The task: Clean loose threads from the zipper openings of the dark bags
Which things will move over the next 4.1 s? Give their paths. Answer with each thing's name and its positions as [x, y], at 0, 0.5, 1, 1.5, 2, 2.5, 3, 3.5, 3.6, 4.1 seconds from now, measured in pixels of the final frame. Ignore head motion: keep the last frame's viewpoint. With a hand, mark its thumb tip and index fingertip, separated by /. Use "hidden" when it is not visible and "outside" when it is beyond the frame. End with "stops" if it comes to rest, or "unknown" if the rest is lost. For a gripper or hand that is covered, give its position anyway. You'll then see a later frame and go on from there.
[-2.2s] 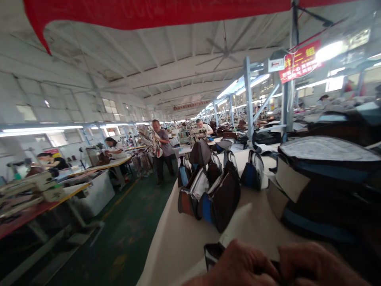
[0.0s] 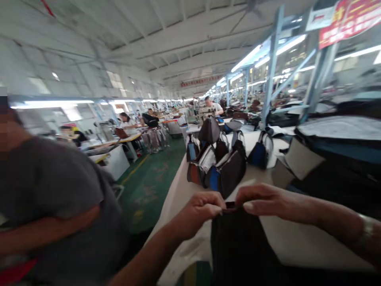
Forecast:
black bag with light blue stripe: [241, 246] [245, 265] [261, 260] [254, 260] [255, 257] [272, 271] [265, 268] [244, 257] [241, 255] [290, 278]
left hand: [222, 216]/[219, 221] [259, 250]/[246, 251] [266, 244]/[258, 247] [256, 238]/[250, 244] [262, 230]/[250, 251] [272, 254]/[257, 264] [256, 238]/[245, 251] [236, 212]/[225, 223] [224, 197]/[216, 210] [261, 218]/[260, 218]
right hand: [247, 220]/[245, 220] [262, 248]/[255, 241] [273, 247]/[267, 239] [267, 239]/[260, 236] [280, 254]/[268, 259] [277, 250]/[284, 260] [273, 258]/[301, 268] [286, 255]/[283, 249] [287, 257]/[289, 250] [271, 238]/[288, 246]

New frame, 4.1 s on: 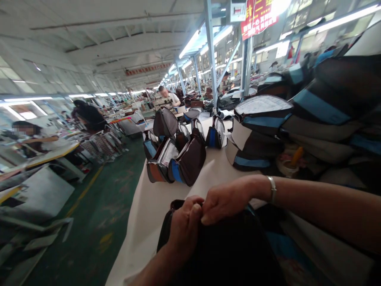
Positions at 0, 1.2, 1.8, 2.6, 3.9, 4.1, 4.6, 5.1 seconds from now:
black bag with light blue stripe: [220, 248] [198, 248] [199, 251] [199, 252] [217, 252] [218, 254] [216, 248] [217, 248]
left hand: [199, 204]/[203, 202] [207, 239]/[204, 240] [209, 232]/[204, 239] [218, 252]/[213, 268] [207, 239]/[203, 247] [214, 235]/[203, 245] [208, 232]/[204, 240] [204, 227]/[197, 240]
right hand: [205, 221]/[220, 220] [217, 246]/[211, 227] [217, 234]/[216, 229] [231, 251]/[223, 247] [214, 232]/[217, 234] [214, 231]/[216, 228] [214, 228]/[213, 217] [218, 222]/[212, 220]

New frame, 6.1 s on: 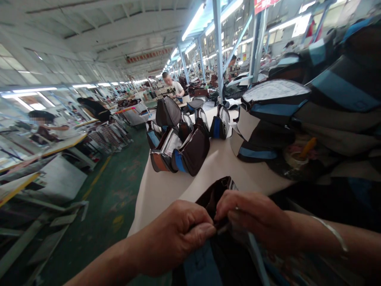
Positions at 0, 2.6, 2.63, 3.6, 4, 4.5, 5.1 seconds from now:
black bag with light blue stripe: [219, 248] [278, 86] stops
dark bag with royal blue stripe: [192, 151] [192, 151] [192, 151] [215, 230] [222, 231] [226, 234] [225, 233]
left hand: [215, 228]/[201, 242] [174, 198]/[176, 195] [174, 198]/[176, 195] [176, 213]/[191, 214] [209, 235]/[206, 238] [226, 217]/[217, 227] [219, 216]/[222, 219]
right hand: [228, 215]/[219, 220] [200, 128]/[204, 130] [187, 137]/[192, 136] [195, 239]/[197, 220] [221, 235]/[223, 217] [231, 227]/[232, 223] [234, 215]/[233, 213]

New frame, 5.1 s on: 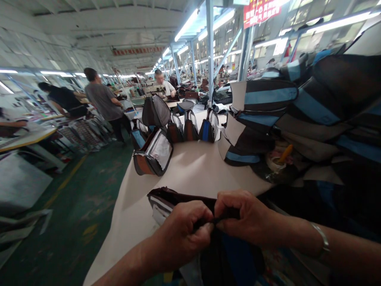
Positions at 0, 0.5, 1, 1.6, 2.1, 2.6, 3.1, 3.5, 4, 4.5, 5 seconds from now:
dark bag with royal blue stripe: [211, 242] [210, 252] [255, 255] hidden hidden hidden hidden hidden hidden hidden hidden
left hand: [206, 229]/[210, 233] [223, 230]/[212, 246] [216, 247]/[221, 254] [150, 258]/[162, 253] [177, 275]/[179, 281] [190, 257]/[180, 271] [177, 252]/[184, 268] [182, 258]/[186, 273] [194, 261]/[180, 284] [177, 251]/[171, 276] [182, 266]/[158, 282]
right hand: [222, 227]/[221, 225] [229, 243]/[232, 247] [240, 239]/[241, 239] [200, 259]/[199, 235] outside/[190, 253] [197, 253]/[200, 249] [210, 241]/[196, 247] [207, 259]/[198, 263] [205, 235]/[204, 241] [199, 269]/[219, 267] [190, 280]/[212, 265]

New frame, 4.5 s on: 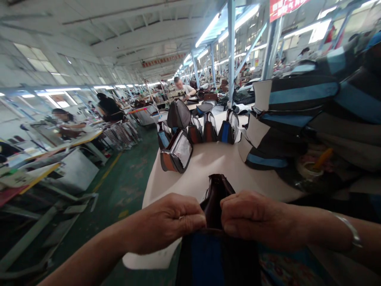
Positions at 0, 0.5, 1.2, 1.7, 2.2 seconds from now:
dark bag with royal blue stripe: [217, 245] [217, 248] [225, 239] [223, 234] [223, 227]
left hand: [208, 218]/[203, 237] [212, 230]/[194, 238] [211, 228]/[204, 232] [215, 208]/[213, 223] [212, 213]/[202, 223]
right hand: [226, 233]/[241, 238] [218, 240]/[235, 237] [215, 228]/[241, 223] [240, 222]/[235, 217] [252, 212]/[246, 199]

